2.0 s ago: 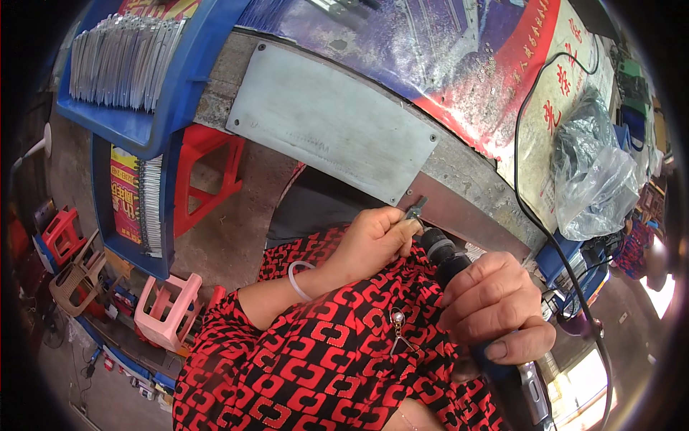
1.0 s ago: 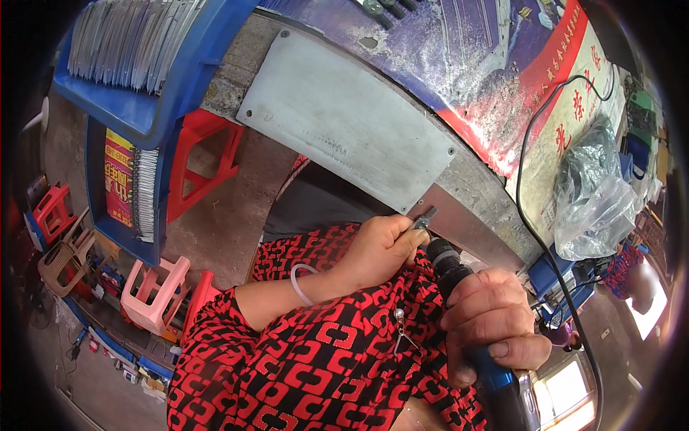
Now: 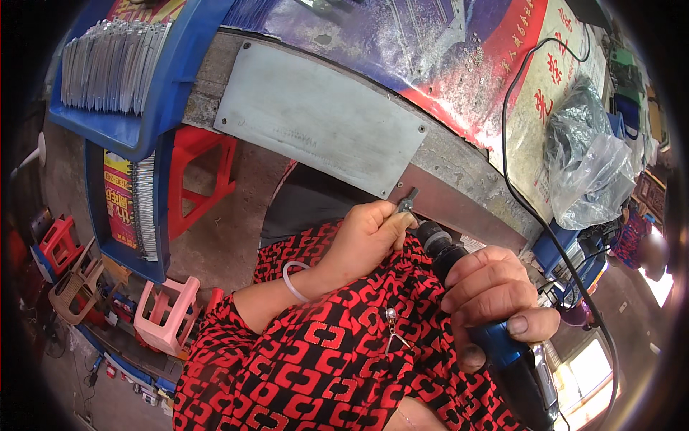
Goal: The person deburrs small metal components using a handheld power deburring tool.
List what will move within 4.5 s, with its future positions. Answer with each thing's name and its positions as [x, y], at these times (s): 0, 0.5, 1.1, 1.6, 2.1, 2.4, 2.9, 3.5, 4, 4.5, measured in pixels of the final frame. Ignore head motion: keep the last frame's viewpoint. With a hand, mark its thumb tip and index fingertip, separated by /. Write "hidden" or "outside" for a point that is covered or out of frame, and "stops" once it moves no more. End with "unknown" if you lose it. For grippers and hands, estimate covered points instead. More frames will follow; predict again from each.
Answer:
blue and black corded deburring tool: [495, 334] [496, 331] [492, 326] [503, 327] [502, 211] [520, 229] [525, 234] [516, 212] [542, 206] [529, 203]
slim metal component with dark head: [404, 206] [404, 207] [405, 209] [403, 205] [428, 235] [450, 244] [461, 251] [460, 232] [138, 221] [160, 241]
left hand: [407, 217]/[411, 233] [408, 218]/[411, 233] [408, 218]/[410, 234] [407, 213]/[409, 233] [435, 244]/[425, 241] [452, 246]/[446, 248] [465, 247]/[458, 251] [444, 235]/[468, 217] [130, 218]/[128, 207] [149, 242]/[143, 241]
right hand: [452, 363]/[516, 328] [457, 374]/[526, 324] [452, 356]/[503, 319] [467, 361]/[524, 308] [472, 244]/[455, 195] [509, 256]/[483, 208] [517, 257]/[495, 217] [519, 222]/[503, 178] [548, 219]/[535, 155] [520, 218]/[506, 148]

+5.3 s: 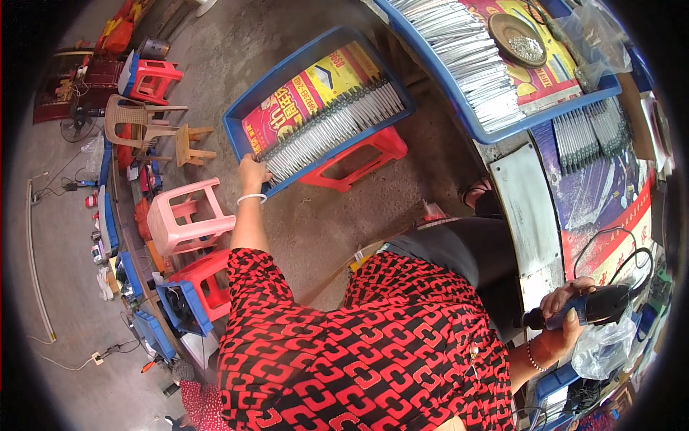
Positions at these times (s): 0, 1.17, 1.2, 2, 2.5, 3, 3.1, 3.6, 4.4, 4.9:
blue and black corded deburring tool: [581, 309] [567, 407] [568, 408] [567, 396] [595, 388] [618, 315] [619, 307] [622, 332] [625, 356] [625, 359]
slim metal component with dark head: hidden hidden hidden hidden [590, 266] [540, 269] [542, 268] [557, 258] [567, 258] [572, 252]
left hand: [263, 162]/[258, 159] [575, 200]/[580, 196] [578, 192]/[583, 189] [608, 134]/[614, 131] [608, 249]/[611, 239] [545, 272]/[547, 270] [545, 271]/[547, 266] [561, 254]/[559, 256] [581, 245]/[576, 256] [584, 236]/[578, 247]
right hand: [571, 314]/[578, 282] [563, 411]/[579, 388] [563, 411]/[579, 388] [557, 391]/[577, 373] [596, 390]/[611, 372] [626, 291]/[636, 296] [625, 282]/[635, 287] [628, 315]/[638, 318] [623, 370]/[637, 354] [620, 366]/[635, 354]

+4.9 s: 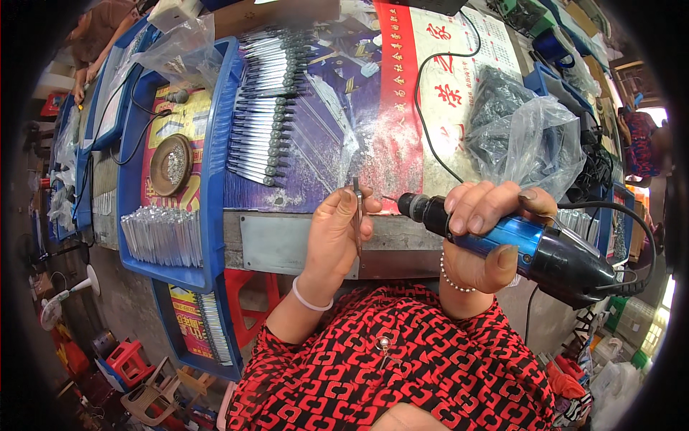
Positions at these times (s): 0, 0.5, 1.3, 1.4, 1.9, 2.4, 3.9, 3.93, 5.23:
blue and black corded deburring tool: [511, 239] [514, 252] [517, 271] [516, 273] [517, 269] [523, 260] [535, 315] [535, 317] [531, 351]
slim metal component with dark head: [357, 212] [359, 218] [353, 220] [353, 219] [365, 221] [360, 212] [357, 230] [357, 230] [379, 240]
left hand: [345, 190]/[364, 192] [343, 194]/[368, 201] [329, 196]/[358, 202] [329, 198]/[357, 204] [345, 199]/[374, 210] [348, 190]/[368, 199] [334, 214]/[362, 235] [334, 216]/[363, 237] [358, 216]/[393, 231]
right hand: [505, 267]/[536, 193] [512, 287]/[547, 209] [515, 314]/[567, 227] [516, 317]/[566, 231] [504, 317]/[551, 234] [524, 303]/[564, 221] [508, 343]/[555, 281] [508, 349]/[556, 287] [504, 389]/[560, 336]

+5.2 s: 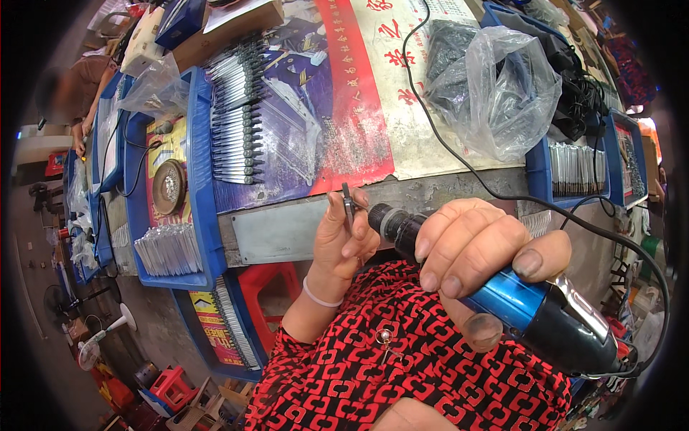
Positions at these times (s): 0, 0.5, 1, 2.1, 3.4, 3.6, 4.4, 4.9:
blue and black corded deburring tool: [501, 293] [500, 321] [486, 274] [443, 203] [434, 204] [435, 207] [446, 220] [428, 236]
slim metal component with dark head: [349, 210] [350, 216] [359, 263] [402, 234] [404, 232] [402, 239] [373, 264] [371, 256]
left hand: [324, 191]/[359, 198] [321, 203]/[352, 210] [363, 267]/[363, 258] [406, 234]/[409, 224] [405, 235]/[404, 218] [405, 240]/[401, 221] [374, 270]/[375, 256] [372, 262]/[374, 254]
right hand: [475, 351]/[537, 265] [481, 376]/[537, 305] [462, 295]/[492, 236] [435, 206]/[421, 185] [425, 205]/[415, 187] [426, 212]/[414, 192] [423, 241]/[420, 205] [396, 266]/[395, 228]

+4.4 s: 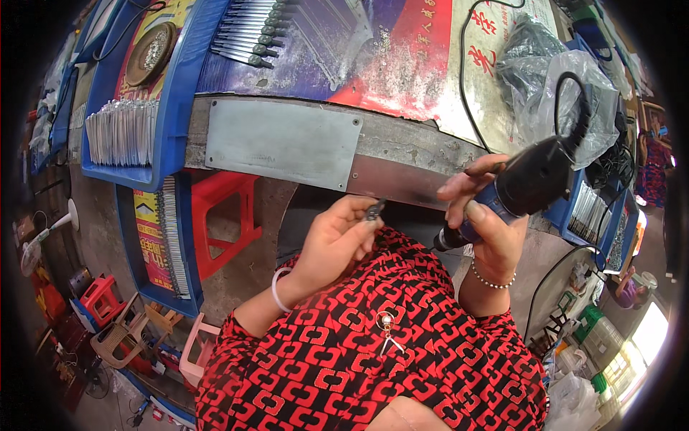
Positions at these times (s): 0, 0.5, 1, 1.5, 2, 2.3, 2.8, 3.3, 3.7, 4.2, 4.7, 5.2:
blue and black corded deburring tool: [502, 198] [475, 206] [467, 207] [433, 188] [418, 180] [421, 189] [447, 282] [437, 288] [415, 285] [415, 270] [431, 278] [421, 274]
slim metal component with dark head: [371, 214] [371, 205] [375, 203] [373, 199] [375, 198] [377, 199] [383, 201] stops
left hand: [372, 222]/[377, 206] [371, 212]/[374, 203] [375, 210]/[376, 205] [375, 204]/[385, 215] [377, 203]/[382, 222] [378, 204]/[389, 219] [384, 208]/[397, 215] unknown
right hand: [469, 210]/[473, 168] [421, 228]/[434, 181] [413, 230]/[425, 184] [396, 212]/[401, 173] [385, 205]/[387, 174] [390, 213]/[394, 180] [418, 322]/[469, 267] [412, 319]/[451, 278] [380, 314]/[418, 273] [384, 318]/[422, 250] [404, 335]/[443, 253] [389, 321]/[426, 253]

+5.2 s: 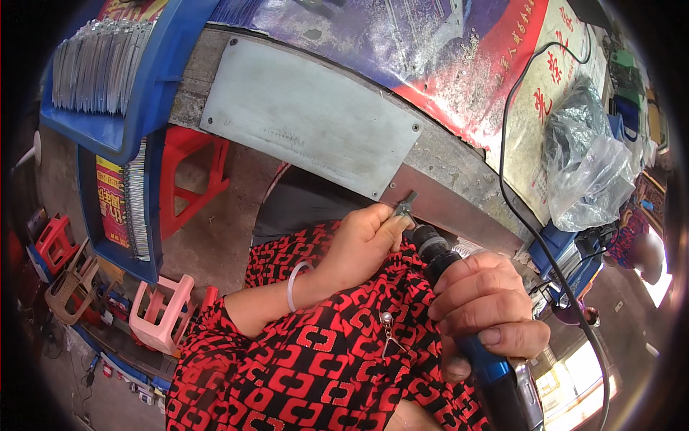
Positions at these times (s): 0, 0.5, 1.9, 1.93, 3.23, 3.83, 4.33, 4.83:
blue and black corded deburring tool: [482, 347] [494, 347] [504, 234] [504, 233] [503, 240] [498, 242] [476, 240] [461, 235]
slim metal component with dark head: [402, 209] [402, 208] [439, 243] [439, 244] [148, 245] [154, 242] hidden hidden
left hand: [401, 220]/[408, 227] [404, 217]/[409, 229] [435, 249]/[437, 248] [435, 249]/[438, 248] [137, 245]/[136, 247] [143, 246]/[140, 245] [134, 245]/[134, 244] [135, 241]/[137, 247]
right hand: [439, 377]/[496, 335] [448, 377]/[508, 332] [483, 255]/[467, 212] [483, 254]/[467, 211] [489, 254]/[493, 174] [474, 258]/[480, 180] [443, 260]/[453, 184] [421, 257]/[437, 182]

